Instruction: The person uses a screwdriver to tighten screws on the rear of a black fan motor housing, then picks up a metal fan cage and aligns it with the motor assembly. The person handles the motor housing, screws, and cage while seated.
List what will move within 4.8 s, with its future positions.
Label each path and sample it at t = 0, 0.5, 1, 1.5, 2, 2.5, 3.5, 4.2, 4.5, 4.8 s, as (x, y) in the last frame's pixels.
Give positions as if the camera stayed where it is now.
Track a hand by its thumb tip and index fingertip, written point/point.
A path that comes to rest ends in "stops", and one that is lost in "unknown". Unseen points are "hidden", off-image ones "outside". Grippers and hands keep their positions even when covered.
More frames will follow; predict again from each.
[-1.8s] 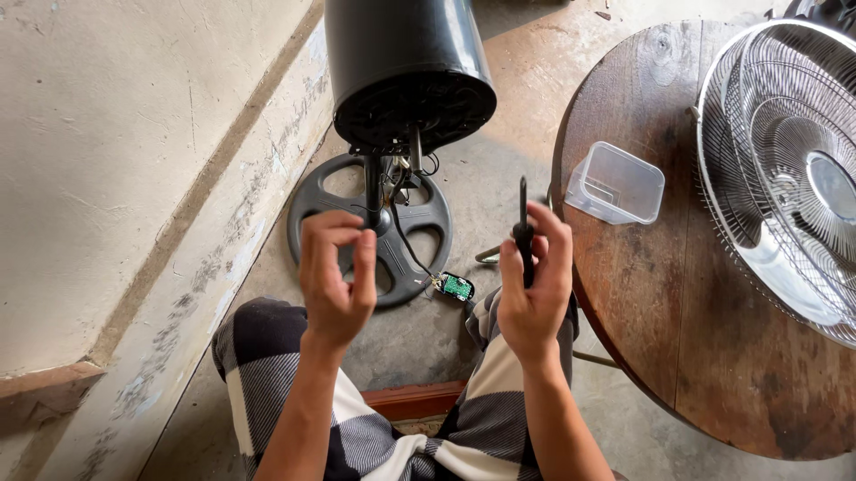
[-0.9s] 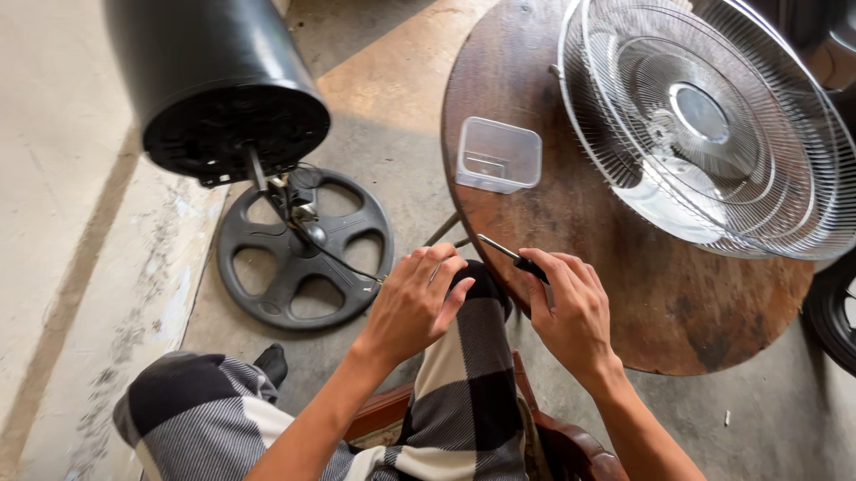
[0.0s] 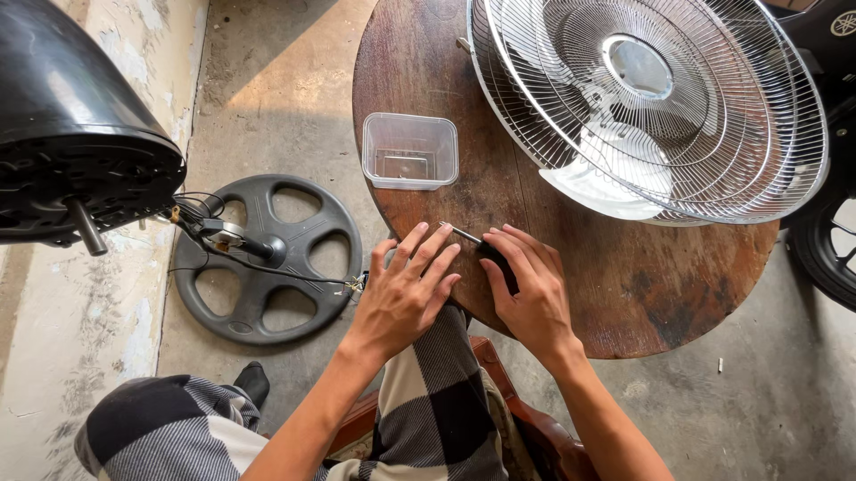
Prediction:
black-handled screwdriver: (479, 243) (477, 236) (474, 242) (470, 265) stops
wire rear fan cage with open center hole: (647, 83) (647, 83) (647, 83) (647, 83) (647, 83) (667, 54) (756, 46) hidden hidden hidden
left hand: (453, 281)/(454, 246) (456, 276)/(457, 241) (462, 273)/(462, 236) (478, 267)/(480, 227) (520, 199)/(555, 146) (522, 133)/(517, 141) (460, 238)/(475, 247) unknown
right hand: (486, 261)/(489, 235) (494, 264)/(497, 236) (505, 277)/(507, 254) (539, 291)/(546, 266) (679, 254)/(690, 219) (707, 220)/(698, 208) (851, 306)/outside unknown

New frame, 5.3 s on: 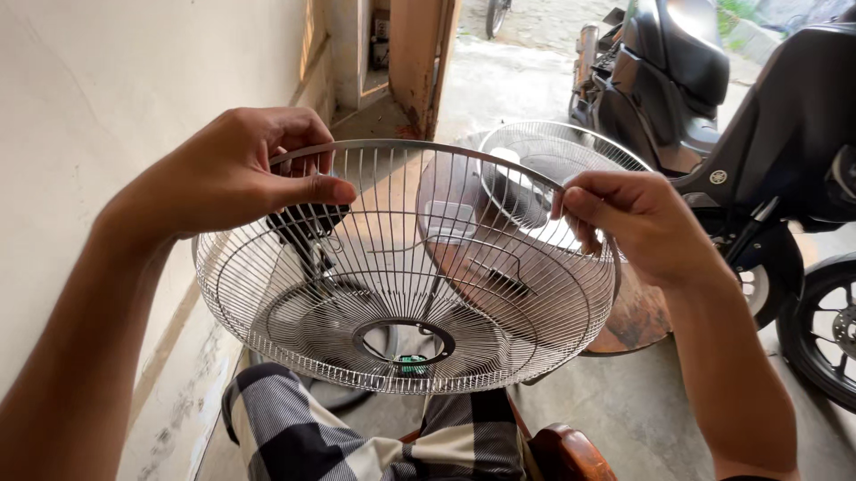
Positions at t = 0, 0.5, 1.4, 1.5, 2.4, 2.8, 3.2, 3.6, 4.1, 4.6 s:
wire rear fan cage with open center hole: (405, 270) (417, 302) (457, 331) (449, 331) (336, 258) (318, 242) (313, 228) stops
left hand: (343, 205)/(323, 186) (341, 203)/(333, 149) (303, 242)/(314, 228) (302, 252)/(314, 233) (286, 326)/(284, 277) (222, 284)/(228, 254) (180, 251)/(186, 225) (178, 228)/(179, 210) (180, 236)/(174, 228) (179, 244)/(169, 240)
right hand: (569, 199)/(553, 207) (529, 230)/(510, 247) (519, 234)/(492, 232) (498, 228)/(471, 226) (369, 213)/(364, 193) (374, 200)/(368, 182) (404, 169)/(440, 135) (435, 153)/(435, 151) (436, 155)/(434, 146) (426, 163)/(431, 152)

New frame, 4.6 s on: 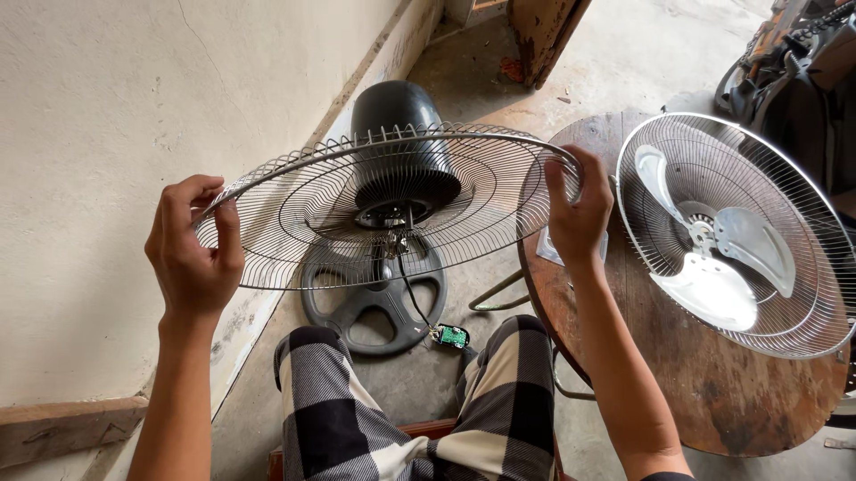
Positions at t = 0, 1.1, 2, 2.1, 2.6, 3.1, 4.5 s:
wire rear fan cage with open center hole: (389, 206) (385, 219) (375, 185) (374, 191) (368, 203) (371, 205) (399, 199)
left hand: (226, 198)/(215, 189) (250, 226)/(211, 210) (200, 177)/(196, 192) (202, 179)/(196, 193) (230, 194)/(184, 176) (362, 241)/(347, 227) (527, 280)/(529, 267)
right hand: (550, 164)/(560, 151) (540, 181)/(547, 157) (555, 123)/(546, 110) (540, 127)/(532, 114) (508, 146)/(515, 126) (529, 174)/(549, 145) (574, 276)/(572, 266)

